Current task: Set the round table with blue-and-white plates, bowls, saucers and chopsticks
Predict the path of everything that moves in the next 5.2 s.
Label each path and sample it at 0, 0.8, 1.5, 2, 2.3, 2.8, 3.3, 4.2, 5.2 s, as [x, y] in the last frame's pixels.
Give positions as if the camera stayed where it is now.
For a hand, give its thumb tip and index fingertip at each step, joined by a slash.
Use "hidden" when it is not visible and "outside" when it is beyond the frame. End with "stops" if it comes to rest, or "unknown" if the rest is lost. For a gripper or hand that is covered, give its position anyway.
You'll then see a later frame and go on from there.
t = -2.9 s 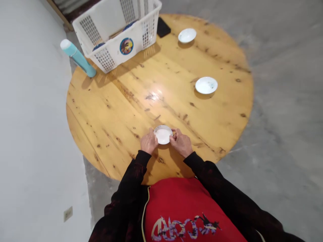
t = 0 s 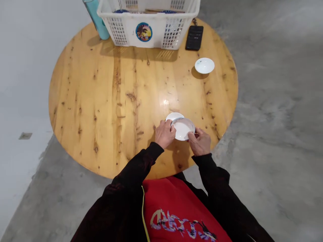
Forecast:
small white saucer: [183, 129] [174, 121] [179, 131] [235, 151] [287, 160] [294, 137] [271, 84] [210, 61] [202, 68]
small white saucer: [174, 118] [174, 122] [180, 133] [241, 152] [297, 162] [304, 137] [278, 81] hidden hidden
left hand: [170, 127]/[172, 126] [165, 122]/[164, 118] [170, 128]/[171, 130] [227, 146]/[226, 148] [275, 153]/[269, 155] [293, 132]/[282, 135] [263, 84]/[259, 89] [208, 65]/[200, 67] [201, 70]/[192, 72]

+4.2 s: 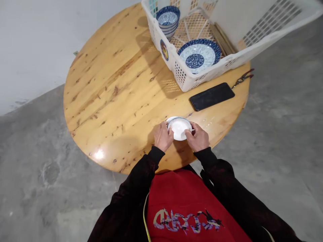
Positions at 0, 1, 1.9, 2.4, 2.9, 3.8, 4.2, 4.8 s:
small white saucer: [180, 129] [173, 127] [173, 126] [179, 140] [192, 161] outside outside outside
left hand: [169, 129]/[169, 124] [165, 127]/[163, 121] [167, 123]/[167, 121] [170, 138]/[170, 134] unknown
right hand: [186, 131]/[187, 123] [180, 126]/[181, 120] [179, 125]/[179, 125] [186, 136]/[183, 137] [202, 161]/[196, 156] outside/[322, 147] outside outside

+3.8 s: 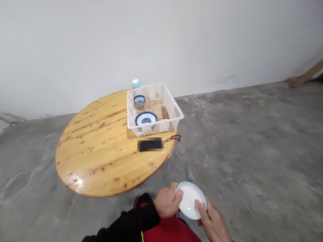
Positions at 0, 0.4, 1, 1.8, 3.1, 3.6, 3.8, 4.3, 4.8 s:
small white saucer: [191, 200] [186, 169] [165, 112] [156, 99] stops
left hand: [180, 191]/[181, 193] [178, 165]/[178, 167] [159, 111]/[158, 116] [155, 101]/[155, 101] [159, 101]/[157, 101] [156, 98]/[155, 100] [146, 92]/[147, 94] [129, 115]/[132, 117] [145, 149]/[146, 151]
right hand: [196, 199]/[194, 201] [190, 167]/[188, 167] [165, 111]/[167, 114] [157, 99]/[157, 99] [157, 100]/[158, 100] [156, 96]/[158, 96] [162, 89]/[162, 90] [204, 127]/[206, 131] [195, 158]/[190, 159]

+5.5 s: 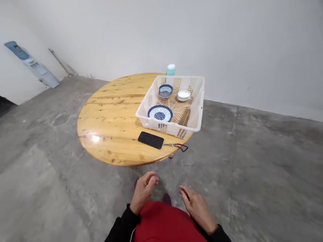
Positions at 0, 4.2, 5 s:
blue-and-white patterned plate: [160, 115] [84, 172] [92, 134]
left hand: [155, 176]/[158, 176] [71, 174]/[75, 173] [85, 129]/[90, 129]
right hand: [182, 192]/[177, 188] [86, 164]/[94, 162] [95, 133]/[100, 135]

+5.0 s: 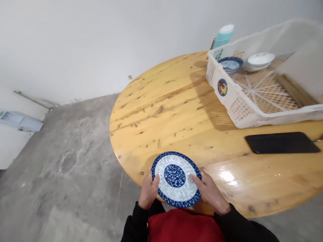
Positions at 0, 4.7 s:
blue-and-white patterned plate: [176, 178] [184, 153]
left hand: [158, 174]/[158, 169] [169, 140]/[172, 136]
right hand: [188, 174]/[187, 172] [200, 177]/[201, 177]

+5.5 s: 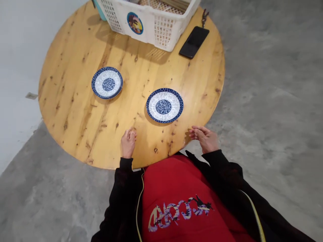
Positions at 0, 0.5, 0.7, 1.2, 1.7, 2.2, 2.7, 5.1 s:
left hand: [134, 132]/[134, 129] [146, 150]/[144, 148] [153, 154]/[151, 151] [153, 168]/[151, 162] [112, 199]/[114, 189] [104, 198]/[108, 188] [82, 171]/[88, 165] [86, 84]/[87, 75]
right hand: [193, 129]/[193, 129] [198, 141]/[196, 140] [195, 143]/[192, 142] [190, 150]/[187, 149] [145, 182]/[143, 180] [133, 176]/[135, 173] [157, 123]/[158, 127] [114, 94]/[117, 92]

